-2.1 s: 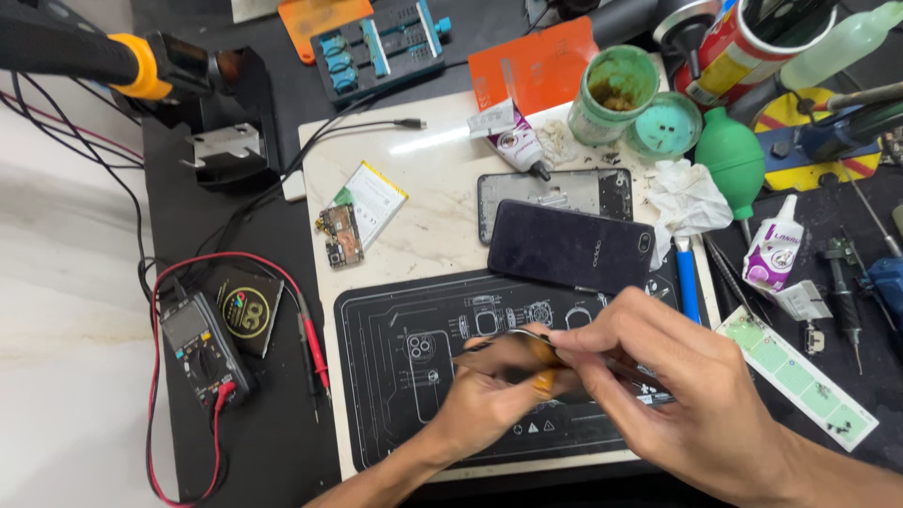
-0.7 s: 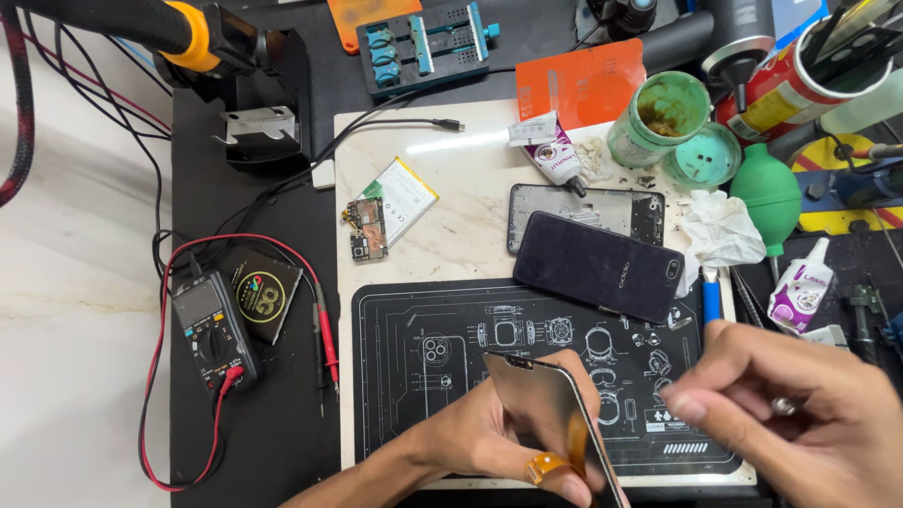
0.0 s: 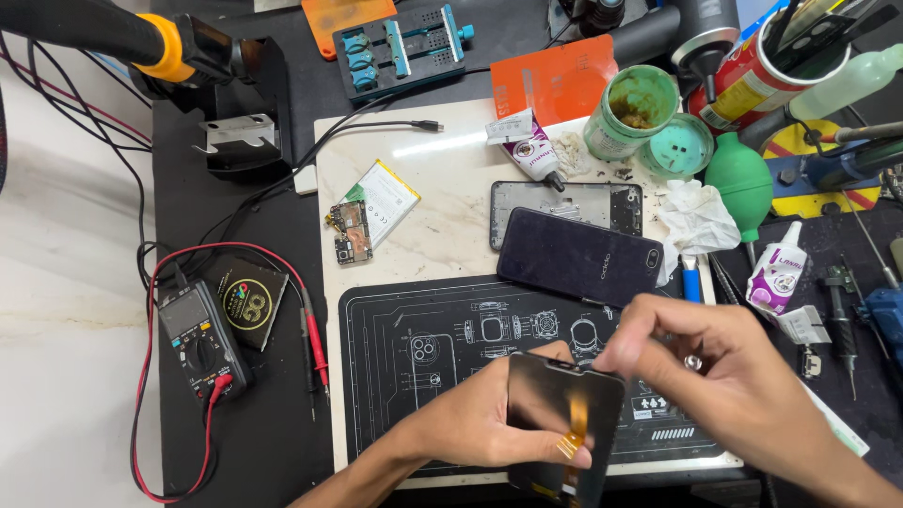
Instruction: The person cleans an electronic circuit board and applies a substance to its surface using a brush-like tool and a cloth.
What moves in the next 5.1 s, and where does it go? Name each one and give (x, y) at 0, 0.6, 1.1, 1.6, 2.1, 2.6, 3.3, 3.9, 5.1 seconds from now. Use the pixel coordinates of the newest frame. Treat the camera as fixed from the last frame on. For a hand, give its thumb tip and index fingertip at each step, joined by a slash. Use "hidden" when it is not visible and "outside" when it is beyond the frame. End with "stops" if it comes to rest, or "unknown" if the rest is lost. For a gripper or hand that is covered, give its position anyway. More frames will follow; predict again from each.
phone display panel with orange flex cable: (562, 428) (541, 262) (494, 315) (491, 332) (485, 345) (486, 348) (484, 351) (488, 344) (494, 313)
silver craft knife: (691, 363) (693, 317) (689, 333) (685, 351) (680, 371) (683, 366) (677, 369) (684, 377) (602, 330)
left hand: (576, 467)/(573, 463) (456, 285)/(470, 258) (480, 329)/(483, 313) (491, 348)/(497, 316) (484, 360)/(496, 334) (484, 361)/(496, 338) (483, 357)/(498, 339) (492, 362)/(502, 332) (505, 327)/(510, 312)
right hand: (619, 348)/(616, 362) (615, 326)/(638, 311) (668, 339)/(629, 325) (650, 359)/(627, 311) (658, 387)/(653, 332) (650, 383)/(652, 328) (660, 393)/(650, 341) (635, 386)/(632, 353) (594, 357)/(619, 328)

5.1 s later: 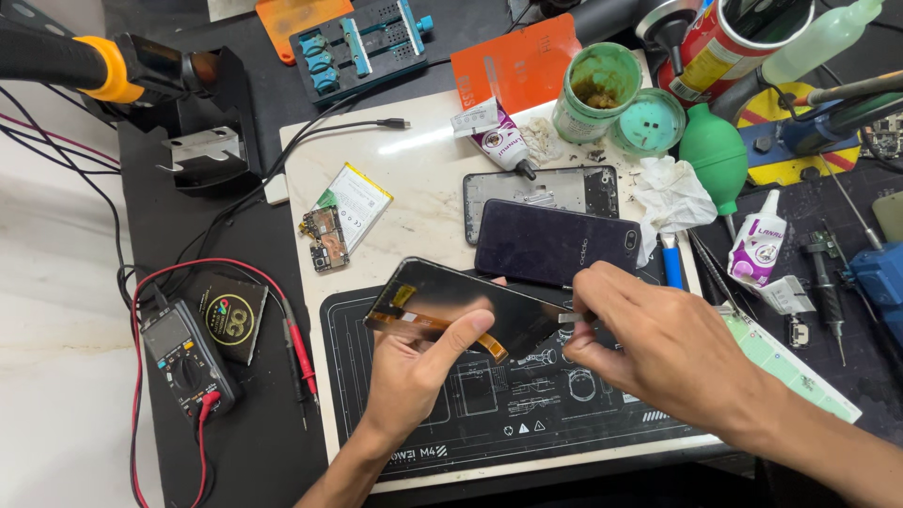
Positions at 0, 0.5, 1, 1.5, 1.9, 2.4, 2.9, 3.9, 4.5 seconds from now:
phone display panel with orange flex cable: (468, 310) (467, 307) (458, 340) (468, 358) (473, 355) (470, 328) (468, 330) (463, 347) (472, 335)
silver craft knife: (576, 319) (604, 341) (636, 366) (674, 394) (617, 381) hidden hidden (680, 385) (626, 382)
left hand: (480, 323)/(484, 308) (469, 324)/(473, 304) (457, 356)/(460, 339) (485, 372)/(496, 339) (495, 369)/(507, 338) (471, 343)/(473, 320) (462, 345)/(462, 324) (477, 360)/(487, 325) (477, 347)/(486, 328)
right hand: (570, 347)/(591, 316) (585, 335)/(605, 317) (628, 352)/(621, 339) (619, 392)/(608, 363) (616, 383)/(615, 352) (589, 344)/(612, 326) (606, 349)/(619, 334) (612, 369)/(606, 334) (591, 349)/(609, 333)

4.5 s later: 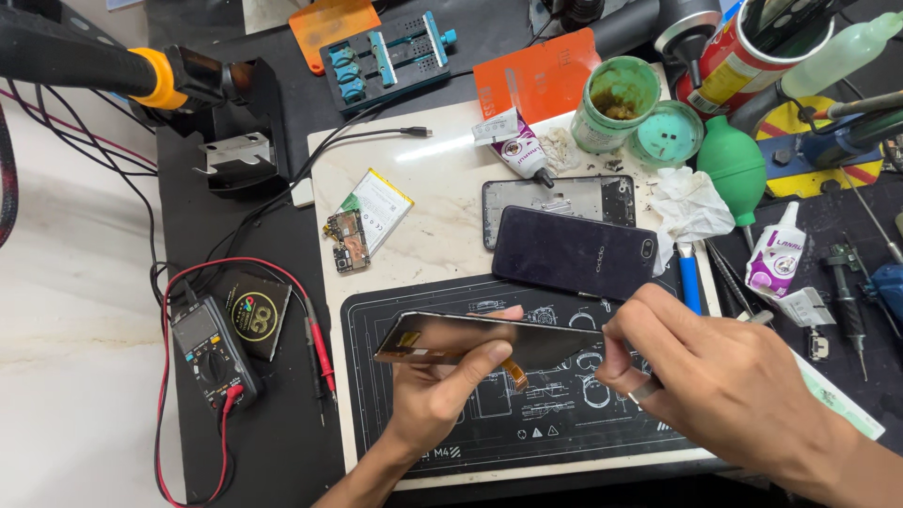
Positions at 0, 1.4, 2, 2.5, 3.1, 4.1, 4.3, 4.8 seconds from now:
phone display panel with orange flex cable: (490, 340) (525, 365) (519, 349) (525, 361) (519, 363) (551, 413) (548, 391) (427, 313)
silver craft knife: (643, 391) hidden hidden hidden (635, 394) (692, 354) (665, 369) (602, 404)
left hand: (495, 352)/(503, 334) (551, 387)/(564, 364) (547, 371)/(557, 347) (542, 379)/(546, 366) (557, 382)/(566, 365) (574, 419)/(578, 397) (570, 387)/(564, 389) (429, 303)/(427, 275)
right hand: (609, 358)/(627, 342) (598, 381)/(592, 347) (592, 364)/(615, 343) (614, 371)/(605, 341) (596, 373)/(613, 354) (608, 369)/(628, 351) (598, 331)/(621, 310) (547, 353)/(521, 305)

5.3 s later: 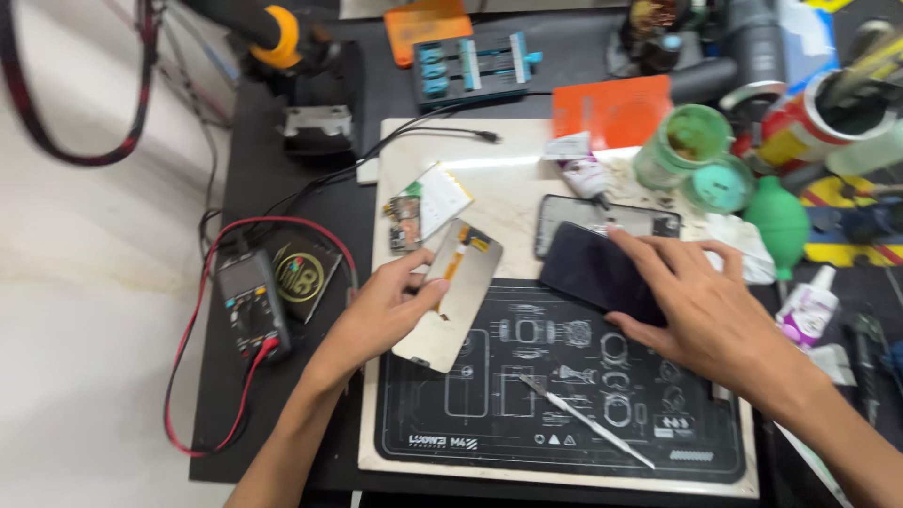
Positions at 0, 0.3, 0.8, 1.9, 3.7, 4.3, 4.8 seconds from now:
phone display panel with orange flex cable: (449, 296) (446, 289) (444, 276) stops
dark OPPO phone back cover: (610, 275) (599, 259) (565, 214) (475, 170) stops
small phone circuit board: (404, 223) (404, 223) (404, 223) (404, 223) (401, 211) (556, 373) (579, 435)
silver craft knife: (590, 423) (590, 423) (563, 484) (570, 486) hidden hidden hidden
left hand: (446, 284)/(449, 266) (430, 271)/(419, 236) (541, 467)/(545, 450) (548, 423)/(547, 403) (410, 243)/(389, 177) (545, 419)/(530, 314) (574, 492)/(538, 365)
right hand: (616, 324)/(617, 229) (608, 306)/(611, 213) (566, 269)/(576, 166) (568, 365)/(593, 352) (719, 227)/(725, 234) (585, 420)/(579, 399) (612, 483)/(609, 470)

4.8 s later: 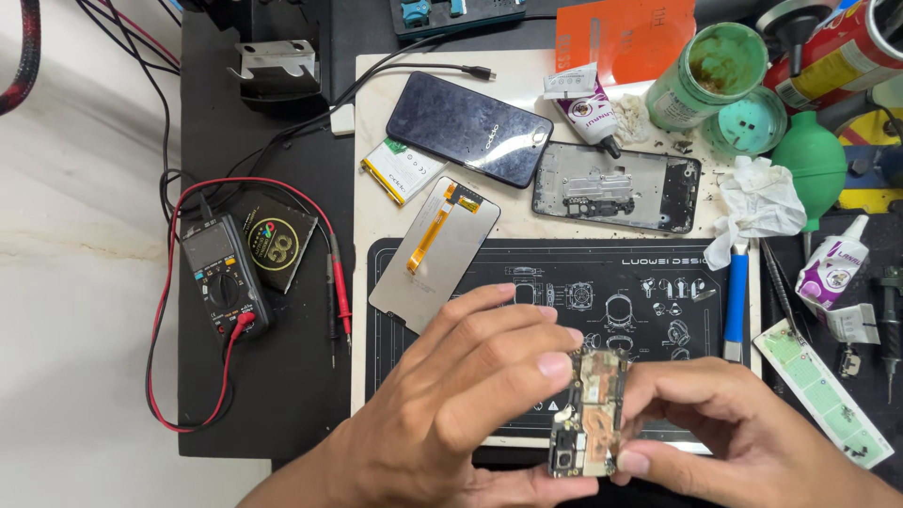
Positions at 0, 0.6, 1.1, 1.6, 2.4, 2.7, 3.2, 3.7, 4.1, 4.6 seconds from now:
small phone circuit board: (590, 413) (582, 319) (580, 288) (590, 286) (672, 349) (684, 361) (839, 482) outside outside outside
blue-handled brush: (735, 301) (735, 301) (735, 301) (764, 291) outside outside outside outside outside outside
left hand: (589, 487)/(554, 360) (568, 380)/(604, 272) (563, 329)/(585, 266) (574, 315)/(595, 270) (660, 367)/(698, 340) (673, 379)/(715, 356) (834, 497)/(891, 495) outside outside outside
right hand: (625, 464)/(622, 450) (620, 329)/(600, 315) (740, 300)/(733, 288) (749, 326)/(751, 299) outside outside outside outside outside outside

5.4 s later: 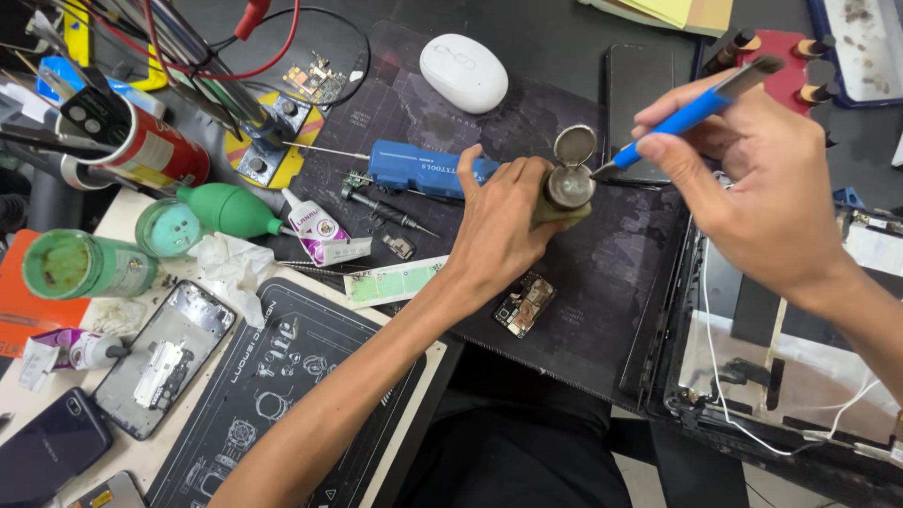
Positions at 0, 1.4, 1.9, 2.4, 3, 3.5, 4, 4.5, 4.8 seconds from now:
blue-handled brush: (687, 116) (577, 271) (567, 285) (561, 272) (560, 281) (570, 275) (686, 230) (651, 140) (663, 189)
left hand: (569, 223)/(552, 177) (532, 347)/(500, 306) (530, 350)/(504, 310) (530, 346)/(504, 306) (531, 346)/(505, 305) (532, 345)/(506, 303) (534, 343)/(503, 314) stops
right hand: (644, 145)/(648, 114) (556, 292)/(556, 272) (535, 295)/(535, 277) (531, 297)/(533, 281) (531, 289)/(526, 281) (540, 288)/(537, 277) (615, 241)/(627, 226) (612, 167)/(624, 149) (598, 219)/(623, 190)

